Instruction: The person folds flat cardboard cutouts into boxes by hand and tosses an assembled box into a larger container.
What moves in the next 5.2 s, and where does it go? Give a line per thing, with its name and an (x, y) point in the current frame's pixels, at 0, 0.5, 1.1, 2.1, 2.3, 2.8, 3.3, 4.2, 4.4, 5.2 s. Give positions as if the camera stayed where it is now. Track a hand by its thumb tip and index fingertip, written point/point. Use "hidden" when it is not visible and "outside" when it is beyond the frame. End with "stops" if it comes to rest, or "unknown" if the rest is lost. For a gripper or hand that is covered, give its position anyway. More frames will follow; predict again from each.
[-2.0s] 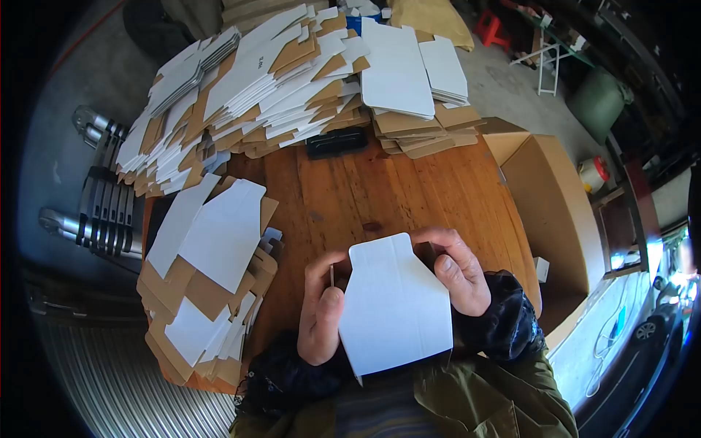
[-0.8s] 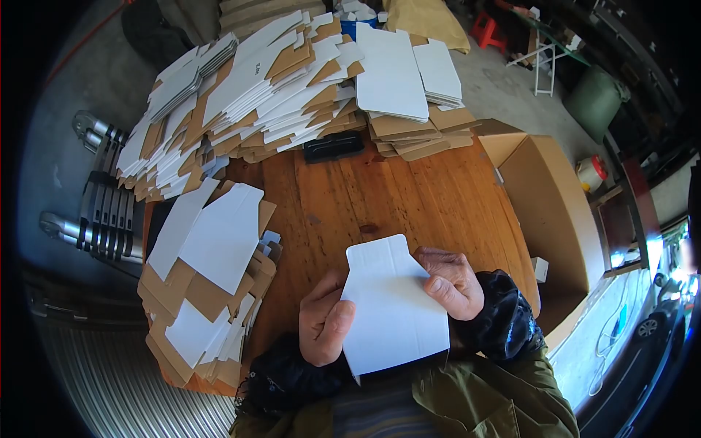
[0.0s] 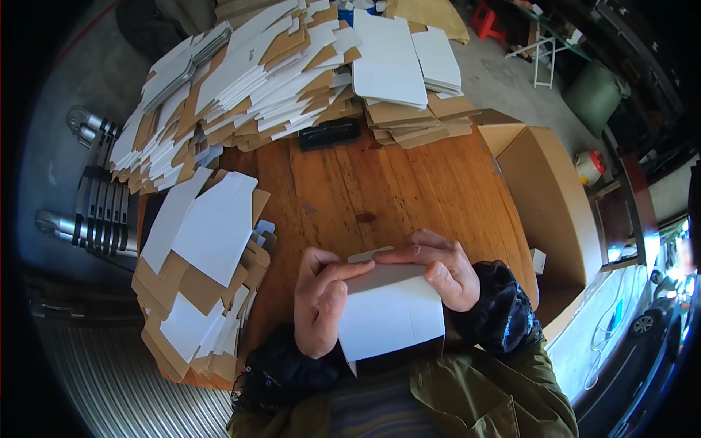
white cardboard box: (390, 309) (385, 305) (388, 301) (384, 283) (385, 287) (382, 289) (382, 297) (384, 300) (383, 297) (379, 286)
left hand: (345, 289)/(364, 265) (366, 296)/(355, 274) (388, 370)/(355, 323) (389, 336)/(358, 279) (390, 337)/(360, 290) (391, 340)/(347, 288) (395, 347)/(350, 305) (399, 349)/(357, 303) (396, 346)/(359, 301) (397, 341)/(338, 297)
right hand: (425, 270)/(387, 256) (404, 276)/(389, 264) (430, 358)/(401, 274) (417, 344)/(398, 259) (418, 343)/(401, 273) (417, 347)/(402, 263) (426, 359)/(415, 295) (420, 348)/(404, 287) (418, 341)/(406, 286) (415, 339)/(412, 267)

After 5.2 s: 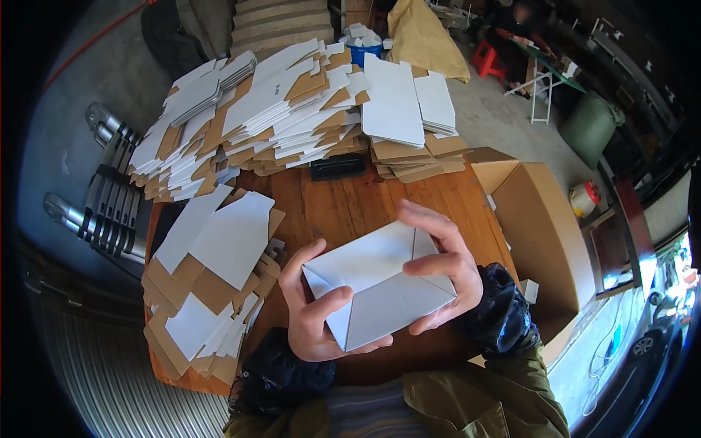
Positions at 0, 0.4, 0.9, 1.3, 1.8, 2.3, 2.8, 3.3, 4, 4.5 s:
white cardboard box: (379, 285) (330, 244) (359, 237) (398, 250) (365, 265) (362, 258) (366, 249) (363, 249) (372, 253) (361, 270)
left hand: (392, 338)/(347, 288) (337, 317)/(263, 249) (288, 268)/(306, 233) (349, 284)/(317, 236) (330, 275)/(317, 229) (336, 279)/(321, 229) (344, 278)/(326, 234) (343, 275)/(326, 233) (342, 275)/(326, 233) (327, 271)/(313, 230)
right hand: (408, 334)/(406, 267) (409, 271)/(426, 186) (419, 221)/(412, 204) (424, 203)/(420, 191) (402, 265)/(398, 249) (378, 282)/(376, 277) (370, 280)/(371, 275) (365, 283)/(364, 277) (387, 290)/(394, 282) (343, 280)/(353, 278)

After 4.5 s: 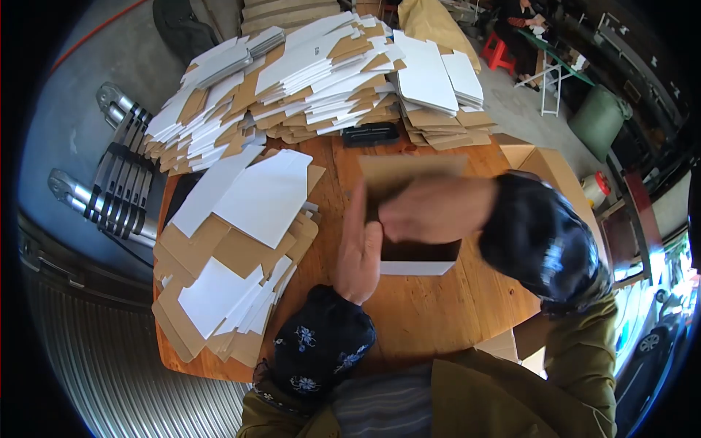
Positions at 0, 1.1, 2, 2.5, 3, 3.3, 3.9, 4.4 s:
white cardboard box: (411, 224) (396, 200) (395, 203) (402, 215) (413, 218) (416, 223) (415, 220) (412, 216)
left hand: (376, 224)/(357, 185) (396, 227)/(344, 187) (404, 237)/(383, 199) (403, 253)/(390, 219) (410, 258)/(408, 220) (408, 255)/(378, 209) (387, 235)/(368, 200) (375, 233)/(343, 177)
right hand: (393, 233)/(401, 234) (433, 202)/(434, 169) (412, 230)/(416, 194) (414, 243)/(428, 208) (432, 232)/(440, 201) (458, 216)/(457, 187) (467, 207)/(460, 171) (467, 202)/(460, 165)

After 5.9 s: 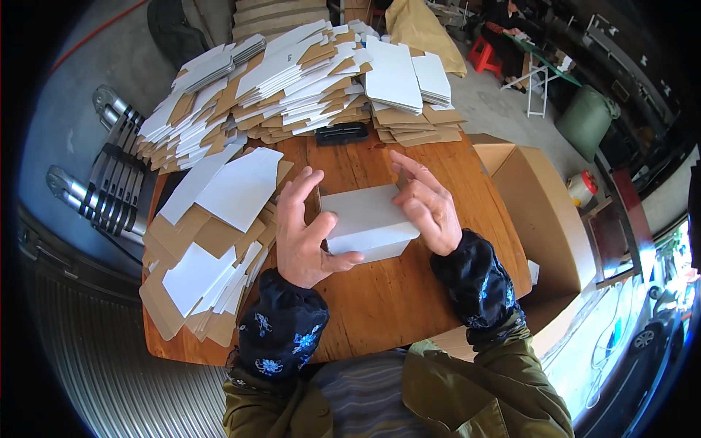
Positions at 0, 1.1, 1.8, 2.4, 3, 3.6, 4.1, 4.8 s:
white cardboard box: (367, 222) (374, 204) (374, 216) (373, 221) stops
left hand: (367, 250)/(327, 225) (366, 254)/(355, 229) (367, 251)/(365, 228) (368, 255)/(321, 190) (372, 256)/(321, 194) (368, 254)/(318, 192) (365, 254)/(313, 191) (367, 269)/(311, 188)
right hand: (415, 202)/(397, 201) (352, 261)/(362, 206) (398, 245)/(403, 164) (395, 251)/(399, 173) (395, 251)/(400, 169) (395, 259)/(400, 168) (401, 262)/(402, 167) (401, 255)/(383, 226)

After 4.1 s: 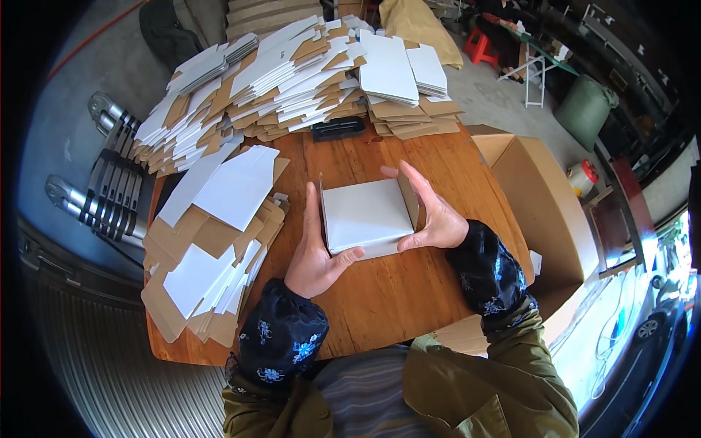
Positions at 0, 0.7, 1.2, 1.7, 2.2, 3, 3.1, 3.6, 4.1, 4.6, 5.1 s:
white cardboard box: (368, 217) (367, 218) (370, 223) (369, 195) (372, 203) (362, 206) stops
left hand: (364, 249)/(310, 188) (367, 264)/(308, 184) (368, 262)/(312, 187) (368, 262)/(316, 187) (363, 263)/(346, 206) (372, 261)/(335, 184) (373, 258)/(335, 183) (371, 252)/(338, 187) (369, 254)/(347, 201) (369, 263)/(346, 205) (343, 233)/(346, 207)
right hand: (401, 256)/(399, 160) (401, 249)/(382, 221) (395, 206)/(401, 186) (377, 123)/(378, 138) (408, 136)/(397, 137) (402, 203)/(404, 173) (404, 202)/(403, 172) (377, 227)/(376, 201) (382, 219)/(379, 201) (384, 218)/(383, 196) (389, 216)/(379, 201)

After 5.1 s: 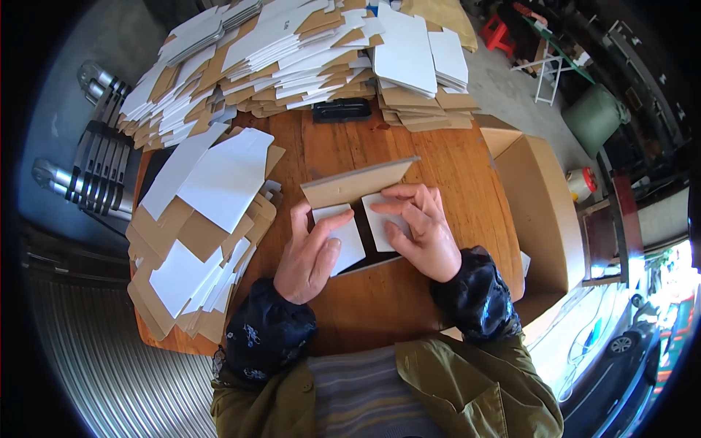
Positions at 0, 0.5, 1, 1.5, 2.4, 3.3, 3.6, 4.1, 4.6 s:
white cardboard box: (361, 219) (361, 217) (360, 218) (404, 247) (377, 202) (403, 246) (406, 250) (400, 223) (397, 226)
left hand: (340, 244)/(345, 213) (331, 241)/(338, 221) (333, 231)/(308, 207) (366, 260)/(362, 226) (381, 260)/(341, 171) (378, 232)/(362, 187) (375, 230)/(362, 195) (361, 221)/(340, 172) (361, 223)/(353, 187)
right hand: (391, 226)/(381, 210) (386, 224)/(396, 174) (391, 212)/(381, 186) (388, 213)/(381, 192) (414, 223)/(406, 212) (406, 221)/(369, 215) (403, 214)/(369, 209) (401, 218)/(375, 193) (381, 211)/(367, 204)

